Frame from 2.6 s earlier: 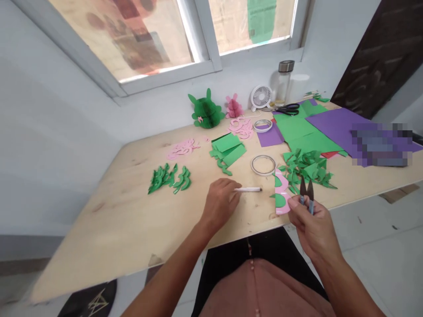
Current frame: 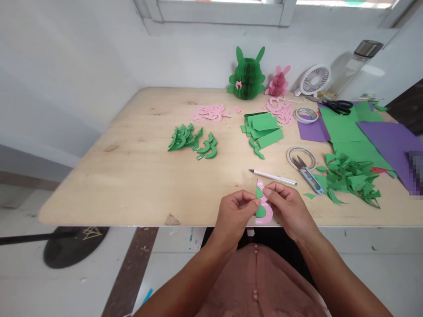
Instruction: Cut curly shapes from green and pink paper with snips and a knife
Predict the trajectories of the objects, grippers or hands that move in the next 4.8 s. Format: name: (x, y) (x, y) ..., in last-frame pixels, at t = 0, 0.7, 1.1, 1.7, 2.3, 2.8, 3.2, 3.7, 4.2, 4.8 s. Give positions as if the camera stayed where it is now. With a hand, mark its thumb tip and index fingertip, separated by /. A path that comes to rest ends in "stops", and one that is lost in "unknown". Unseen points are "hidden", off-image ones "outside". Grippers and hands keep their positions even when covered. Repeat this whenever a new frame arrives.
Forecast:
pink curly template on folded green paper: (263, 203) (260, 204) (254, 205) (246, 205) (243, 201) (239, 193) (239, 179) stops
left hand: (264, 200)/(261, 207) (256, 202)/(255, 202) (239, 211)/(248, 206) (236, 214)/(245, 208) (231, 211)/(241, 204) (231, 202)/(239, 196) (235, 181)/(238, 181) (241, 178)/(241, 181) (240, 180)/(238, 186) (235, 187)/(238, 187)
right hand: (262, 189)/(264, 198) (257, 189)/(260, 198) (249, 190)/(255, 198) (242, 189)/(247, 199) (238, 185)/(244, 195) (242, 179)/(244, 189) (273, 174)/(273, 176) (268, 177)/(270, 179) (267, 176)/(269, 179) (269, 159)/(263, 149)

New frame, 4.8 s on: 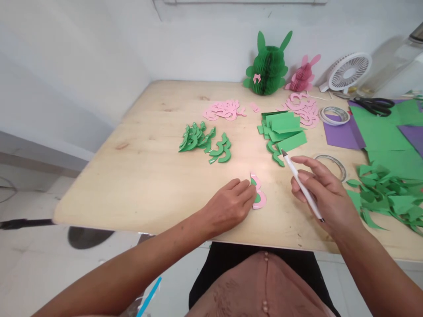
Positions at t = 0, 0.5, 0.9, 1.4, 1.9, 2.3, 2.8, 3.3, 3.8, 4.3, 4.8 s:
white pen: (303, 187) (306, 167) (275, 185) (269, 191) (265, 189) stops
left hand: (253, 200)/(255, 199) (251, 201)/(255, 198) (251, 200)/(256, 195) (249, 199)/(254, 196) (249, 198)/(255, 194) (248, 198)/(255, 194) (248, 198)/(254, 194) (248, 198)/(254, 194) (242, 190)/(248, 190) (245, 197)/(252, 196) (246, 200)/(250, 201)
right hand: (297, 173)/(289, 160) (287, 166)/(283, 153) (264, 181)/(256, 175) (261, 185)/(252, 180) (259, 185)/(249, 181) stops

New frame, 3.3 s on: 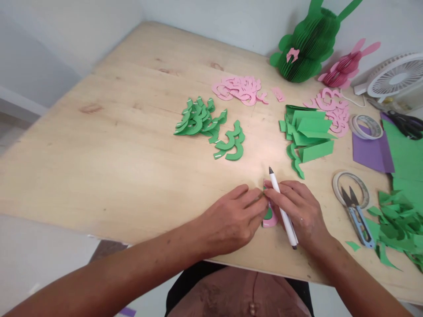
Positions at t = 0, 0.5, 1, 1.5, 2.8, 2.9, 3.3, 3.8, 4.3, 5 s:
left hand: (263, 218)/(268, 210) (258, 208)/(264, 209) (259, 216)/(267, 216) (260, 220)/(262, 220) (258, 223)/(271, 222) (259, 225)/(271, 222) stops

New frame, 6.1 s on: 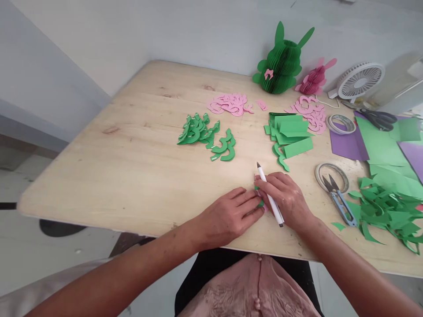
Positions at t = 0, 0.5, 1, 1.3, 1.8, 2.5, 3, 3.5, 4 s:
left hand: (254, 219)/(265, 210) (256, 219)/(268, 209) (261, 219)/(271, 207) (261, 220)/(269, 208) (254, 228)/(264, 218) (251, 222)/(260, 213) stops

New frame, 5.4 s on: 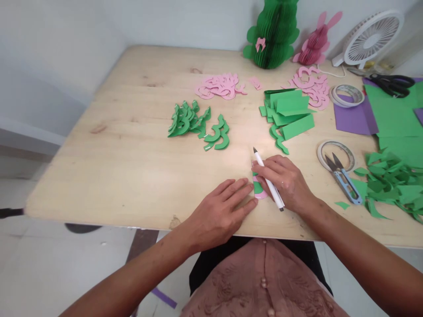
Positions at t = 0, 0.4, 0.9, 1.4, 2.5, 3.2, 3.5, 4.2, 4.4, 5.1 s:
left hand: (243, 214)/(256, 203) (243, 213)/(256, 203) (243, 214)/(256, 204) (253, 214)/(261, 197) (257, 213)/(262, 196) (261, 217)/(265, 195) (260, 218)/(266, 195) (260, 217)/(267, 195) (260, 215)/(267, 195) (252, 190)/(252, 179)

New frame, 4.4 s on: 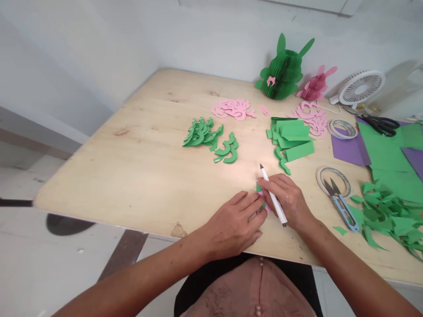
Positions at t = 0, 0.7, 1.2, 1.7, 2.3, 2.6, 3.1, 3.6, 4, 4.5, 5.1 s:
left hand: (262, 231)/(269, 212) (255, 205)/(255, 195) (254, 205)/(256, 195) (253, 204)/(258, 194) (250, 195)/(250, 194) (250, 194)/(252, 192) (247, 209)/(260, 195) (243, 209)/(258, 194) stops

